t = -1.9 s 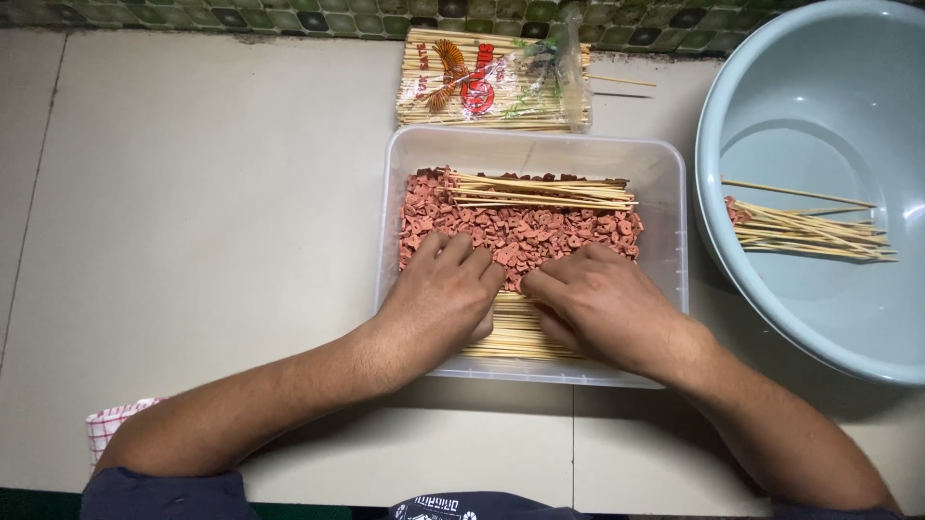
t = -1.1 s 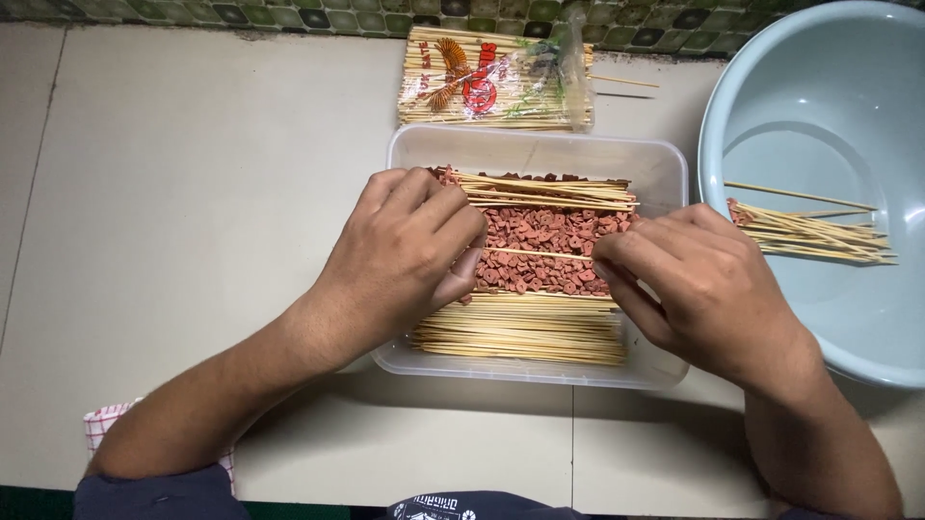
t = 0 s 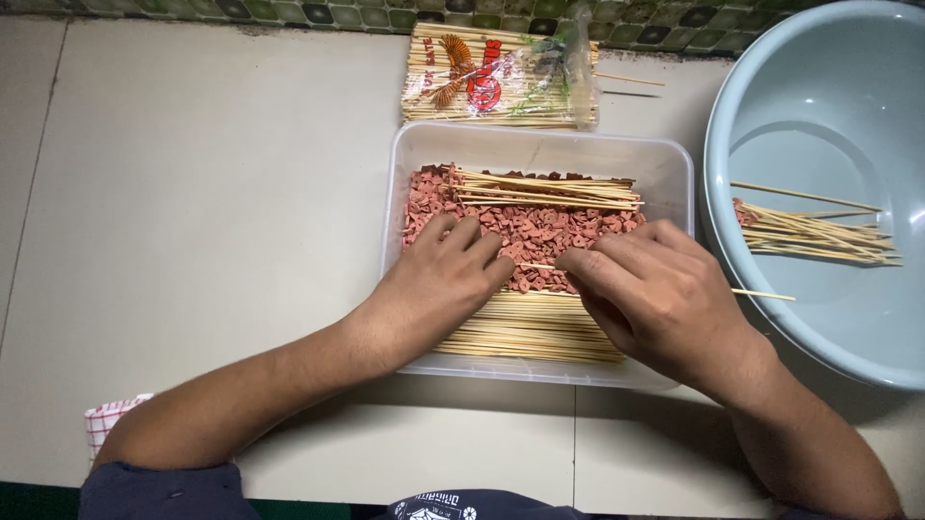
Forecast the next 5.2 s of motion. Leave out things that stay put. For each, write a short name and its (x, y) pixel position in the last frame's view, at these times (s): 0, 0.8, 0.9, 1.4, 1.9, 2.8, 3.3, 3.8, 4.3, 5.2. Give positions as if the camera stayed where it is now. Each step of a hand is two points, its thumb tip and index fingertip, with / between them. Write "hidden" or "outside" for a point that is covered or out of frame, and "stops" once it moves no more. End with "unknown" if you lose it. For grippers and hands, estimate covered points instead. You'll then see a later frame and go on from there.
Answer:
bamboo skewer: (656, 282) (658, 282) (659, 282) (665, 280) (666, 279) (661, 284) (660, 286) (658, 280) (657, 282) (550, 198)
small pink sausage slice: hidden hidden hidden (526, 256) (534, 260) (531, 264) (536, 266) (531, 257) (529, 263) (441, 183)
left hand: (478, 280)/(489, 265) (472, 285)/(485, 268) (478, 275)/(486, 266) (518, 267)/(511, 255) (519, 270)/(538, 251) (524, 280)/(532, 250) (530, 281)/(536, 255) (516, 260)/(519, 249) (518, 260)/(517, 255) (430, 173)/(421, 170)
right hand: (575, 273)/(567, 259) (575, 274)/(568, 260) (577, 275)/(569, 258) (594, 270)/(581, 252) (591, 268)/(582, 254) (585, 272)/(576, 261) (580, 272)/(571, 261) (583, 265)/(576, 257) (580, 270)/(569, 259) (620, 220)/(609, 216)

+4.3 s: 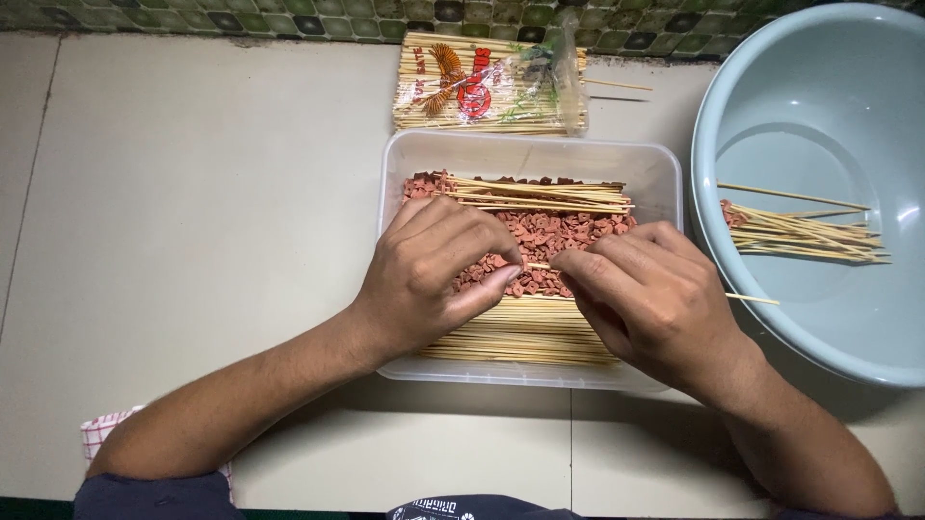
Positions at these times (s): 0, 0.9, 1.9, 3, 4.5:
bamboo skewer: (647, 283) (541, 201) (524, 201) hidden hidden
small pink sausage slice: (522, 266) (433, 188) (429, 192) hidden hidden
left hand: (511, 263)/(509, 258) (423, 178)/(413, 175) (415, 181)/(413, 182) (494, 286)/(505, 274) (480, 321)/(487, 305)
right hand: (572, 272)/(561, 261) (611, 221)/(600, 218) (576, 230)/(567, 211) (557, 268)/(549, 250) (532, 330)/(537, 316)

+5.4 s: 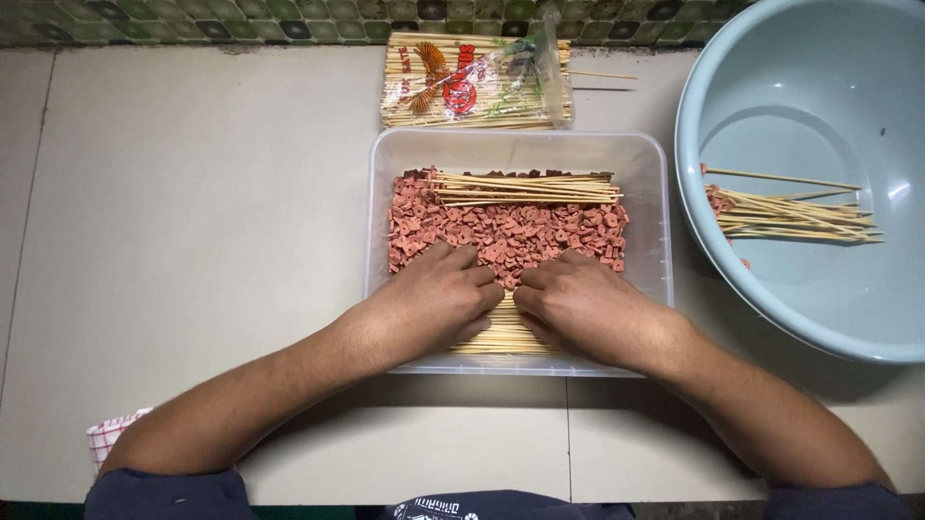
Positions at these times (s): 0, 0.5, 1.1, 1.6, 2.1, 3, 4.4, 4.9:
bamboo skewer: hidden hidden (549, 273) (575, 272) (586, 273) (599, 269) (614, 266) (624, 263)
left hand: (480, 318)/(484, 300) (477, 320)/(478, 304) (493, 286)/(487, 272) (500, 280)/(493, 265) (497, 278)/(493, 263) (488, 266)/(482, 253) (447, 251)/(455, 242) (486, 257)/(480, 234)
right hand: (533, 318)/(533, 307) (538, 314)/(532, 305) (575, 278)/(576, 281) (555, 276)/(541, 270) (556, 278)/(537, 264) (565, 269)/(544, 257) (561, 267)/(541, 254) (567, 263)/(550, 251)

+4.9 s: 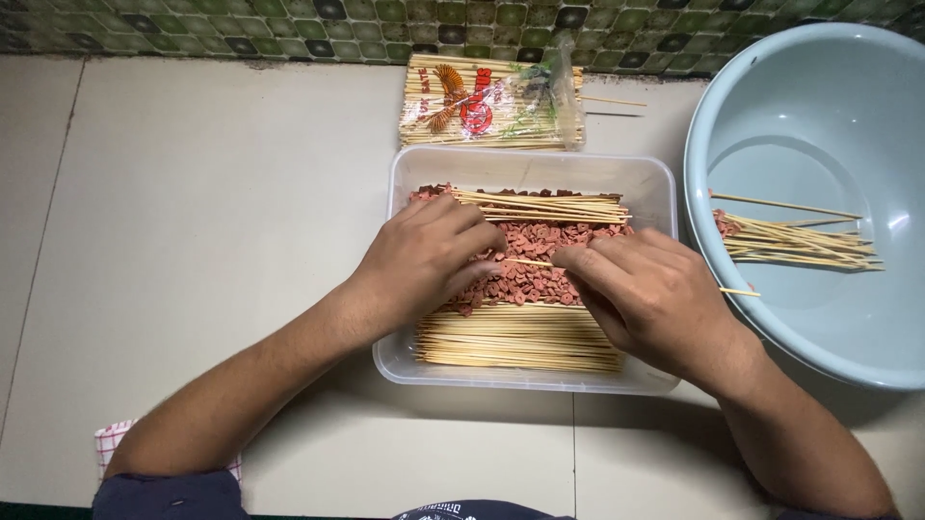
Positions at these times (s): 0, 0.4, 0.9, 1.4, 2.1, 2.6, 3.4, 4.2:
bamboo skewer: (632, 276) (635, 276) (636, 277) (634, 278) (631, 281) (633, 278) (576, 217) (527, 227)
small pink sausage slice: (500, 257) (507, 259) (509, 260) (510, 261) (511, 265) (516, 260) (445, 211) (439, 225)
left hand: (497, 266)/(491, 244) (508, 274)/(506, 245) (511, 281)/(510, 251) (516, 279)/(513, 246) (518, 280)/(517, 250) (518, 274)/(515, 240) (434, 205)/(428, 203) (427, 224)/(422, 222)
right hand: (576, 274)/(560, 262) (582, 270)/(567, 260) (583, 268)/(569, 260) (585, 269)/(571, 260) (581, 275)/(560, 261) (582, 271)/(562, 259) (605, 228)/(587, 209) (574, 254)/(550, 241)

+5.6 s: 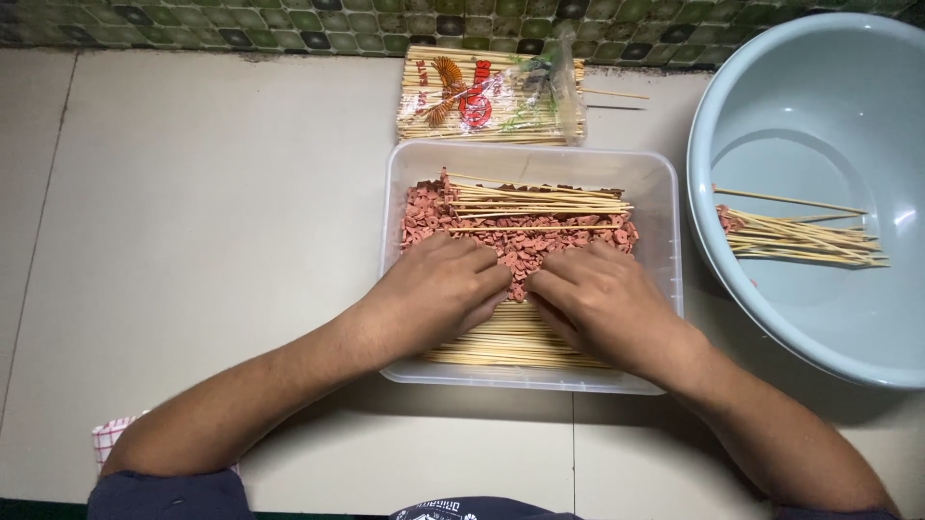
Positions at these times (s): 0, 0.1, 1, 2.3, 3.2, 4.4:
bamboo skewer: hidden hidden hidden (566, 269) (611, 271) (634, 273)
left hand: (498, 295)/(491, 284) (494, 303)/(490, 292) (479, 315)/(480, 300) (506, 272)/(500, 254) (497, 260)/(489, 252) (457, 269)/(460, 252)
right hand: (539, 297)/(550, 296) (538, 306)/(541, 304) (543, 316)/(547, 308) (562, 271)/(562, 273) (579, 270)/(573, 259) (574, 272)/(567, 263)

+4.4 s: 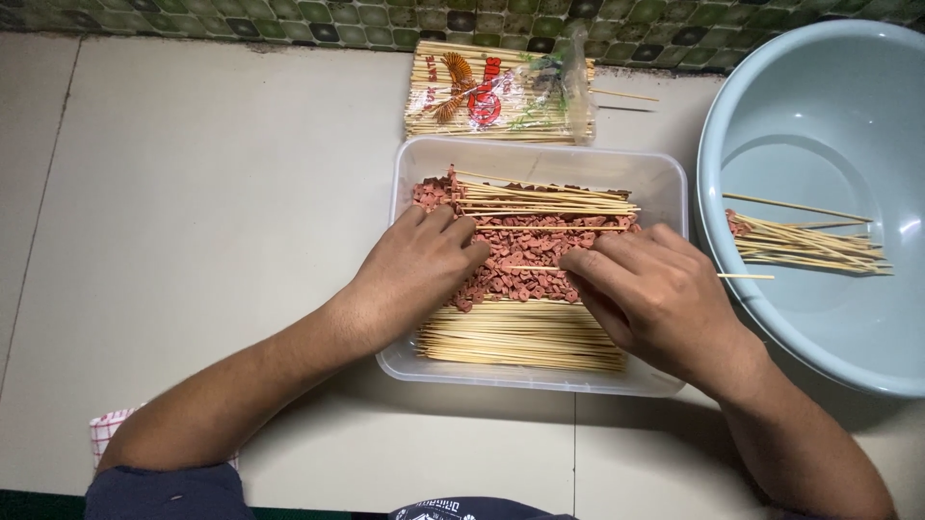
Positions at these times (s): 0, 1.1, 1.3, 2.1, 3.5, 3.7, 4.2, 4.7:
bamboo skewer: (639, 272) (652, 269) (655, 268) (655, 266) (652, 271) (650, 271) (591, 229) (538, 226)
small pink sausage slice: hidden (514, 258) (516, 253) (522, 252) (522, 253) (520, 254) (463, 209) (451, 219)
left hand: (459, 265)/(463, 248) (505, 264)/(503, 260) (504, 258)/(505, 247) (513, 262)/(519, 244) (518, 259)/(512, 247) (506, 254)/(506, 251) (447, 204)/(451, 202) (438, 216)/(445, 213)
right hand: (578, 270)/(571, 260) (590, 266)/(584, 253) (593, 265)/(588, 253) (594, 265)/(590, 251) (589, 263)/(585, 253) (586, 262)/(581, 252) (610, 234)/(603, 225) (578, 257)/(557, 242)

